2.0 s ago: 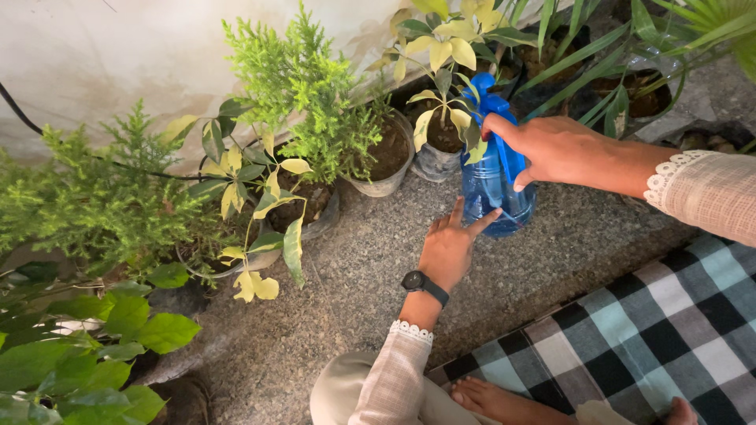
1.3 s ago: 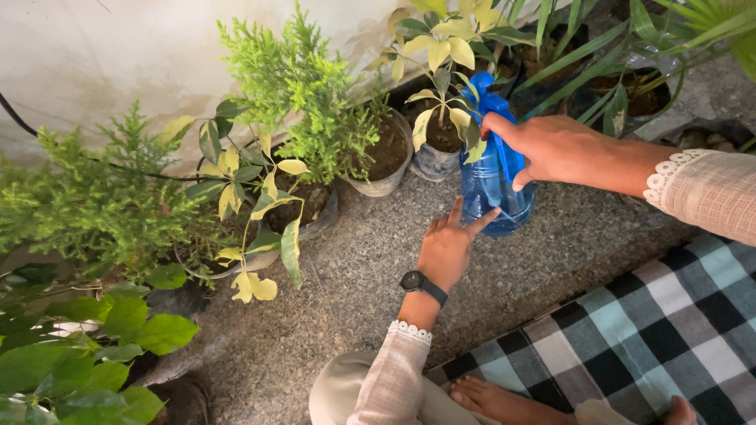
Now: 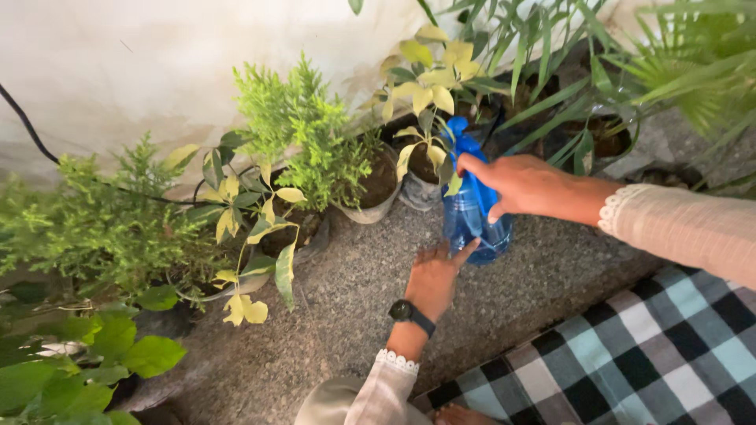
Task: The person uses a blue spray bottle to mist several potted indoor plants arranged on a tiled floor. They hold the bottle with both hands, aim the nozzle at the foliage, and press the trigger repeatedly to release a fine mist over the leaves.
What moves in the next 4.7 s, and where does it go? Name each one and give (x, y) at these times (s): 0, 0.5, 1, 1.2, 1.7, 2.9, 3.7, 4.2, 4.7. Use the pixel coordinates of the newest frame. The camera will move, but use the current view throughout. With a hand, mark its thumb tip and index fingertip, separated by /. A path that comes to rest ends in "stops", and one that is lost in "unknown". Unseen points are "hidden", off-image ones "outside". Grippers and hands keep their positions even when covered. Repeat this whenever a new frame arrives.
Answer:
left hand: (446, 268)/(477, 240) (450, 278)/(468, 248) (450, 273)/(466, 241) (449, 271)/(462, 238) (448, 273)/(460, 241) stops

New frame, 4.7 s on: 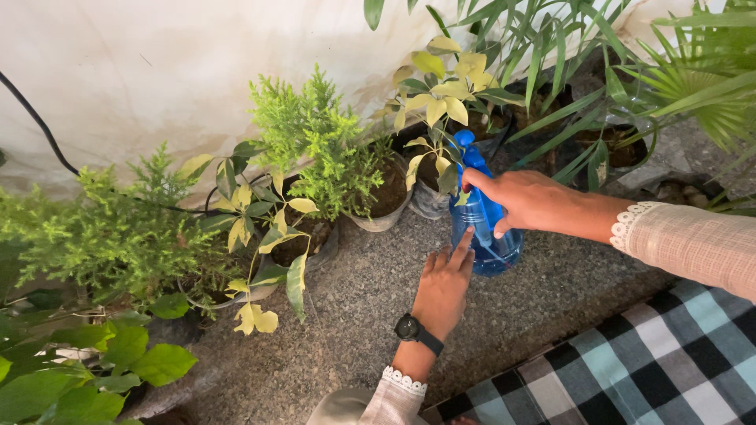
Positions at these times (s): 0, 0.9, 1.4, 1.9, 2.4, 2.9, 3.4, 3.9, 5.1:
blue pump spray bottle: (483, 210) (483, 209) (483, 210) (483, 210) (482, 209) (481, 211) (482, 211) (481, 212) (489, 238)
left hand: (455, 279)/(467, 253) (455, 281)/(466, 253) (455, 278)/(466, 254) (454, 281)/(465, 253) (453, 278)/(465, 253) (455, 279)/(465, 255) (452, 279)/(465, 255) (452, 280)/(465, 255) (469, 278)/(451, 233)
right hand: (498, 235)/(470, 187) (498, 236)/(470, 187) (498, 236)/(468, 188) (497, 237)/(469, 187) (497, 237)/(470, 186) (497, 236)/(469, 186) (497, 238)/(469, 187) (496, 239)/(469, 188) (490, 272)/(478, 222)

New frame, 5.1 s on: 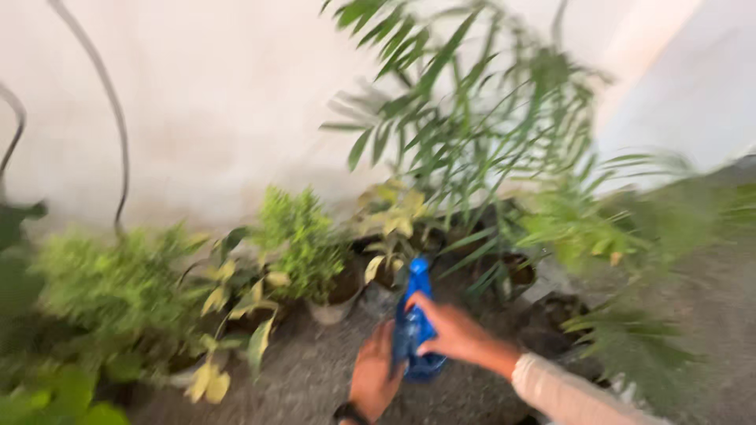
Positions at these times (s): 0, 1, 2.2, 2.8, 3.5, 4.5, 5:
blue pump spray bottle: (418, 325) (384, 333) (386, 328) (378, 311) (382, 317) (384, 319) (391, 329)
left hand: (403, 366)/(389, 322) (398, 345)/(357, 315) (405, 359)/(372, 308) (398, 347)/(367, 303) (399, 347)/(367, 302) (400, 347)/(370, 302) (406, 355)/(376, 304)
right hand: (418, 351)/(408, 307) (395, 311)/(393, 276) (393, 332)/(392, 326) (386, 273)/(379, 263) (384, 306)/(374, 296) (388, 310)/(377, 301) (402, 323)/(393, 316)

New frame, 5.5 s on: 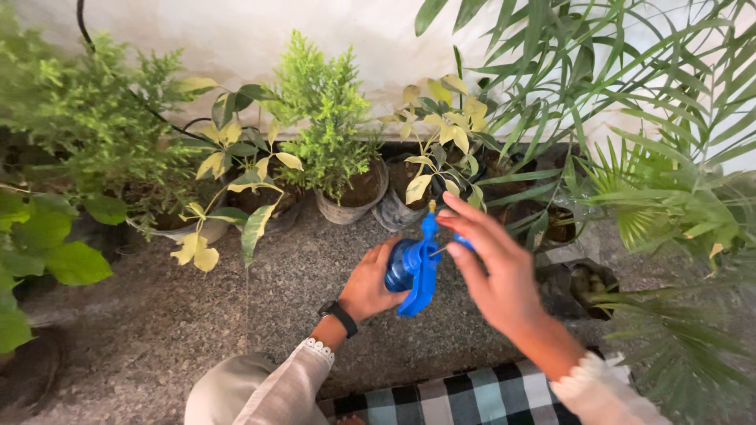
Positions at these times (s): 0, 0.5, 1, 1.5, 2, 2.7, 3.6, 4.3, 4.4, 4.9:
blue pump spray bottle: (410, 269) (410, 268) (409, 268) (412, 265) (409, 266) (408, 269) (412, 279) (397, 278) (396, 277) (408, 278)
left hand: (411, 295)/(399, 235) (410, 291)/(398, 232) (408, 290)/(397, 231) (411, 292)/(399, 233) (408, 293)/(400, 234) (407, 295)/(401, 236) (413, 298)/(402, 244) (393, 278)/(391, 236) (393, 278)/(389, 233) (392, 283)/(390, 272)
right hand: (450, 243)/(448, 206) (432, 253)/(425, 236) (422, 259)/(416, 236) (480, 222)/(476, 201) (443, 251)/(434, 237) (432, 268)/(420, 256) (430, 247)/(463, 211) (386, 277)/(407, 266) (387, 276)/(407, 263) (384, 277)/(394, 263)

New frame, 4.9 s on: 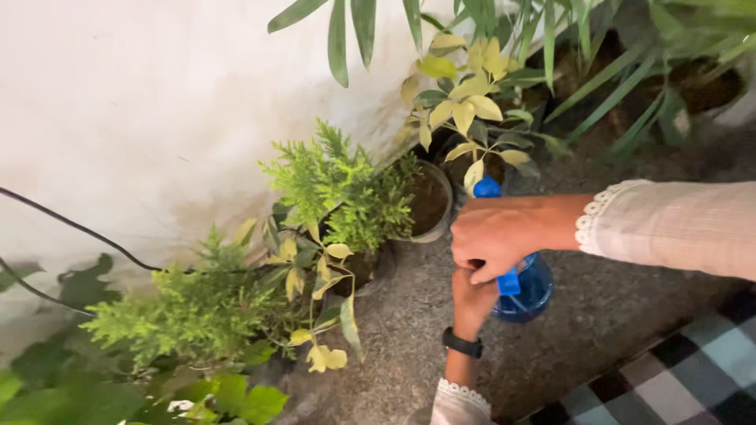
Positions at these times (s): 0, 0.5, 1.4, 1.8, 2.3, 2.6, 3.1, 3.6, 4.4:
blue pump spray bottle: (508, 266) (508, 268) (486, 264) (488, 256) (504, 259) (495, 250) stops
left hand: (496, 273)/(490, 262) (503, 270)/(493, 247) (497, 265)/(458, 228) (499, 275)/(448, 225) (512, 293)/(471, 226) (504, 286)/(459, 223) (526, 282)/(464, 229) stops
right hand: (476, 284)/(480, 264) (483, 291)/(497, 273) (482, 217)/(489, 246) (493, 203)/(483, 240) (487, 193)/(478, 238) (497, 186)/(488, 233) (489, 189)/(493, 240) (492, 182)/(493, 236) (496, 182)/(499, 238)

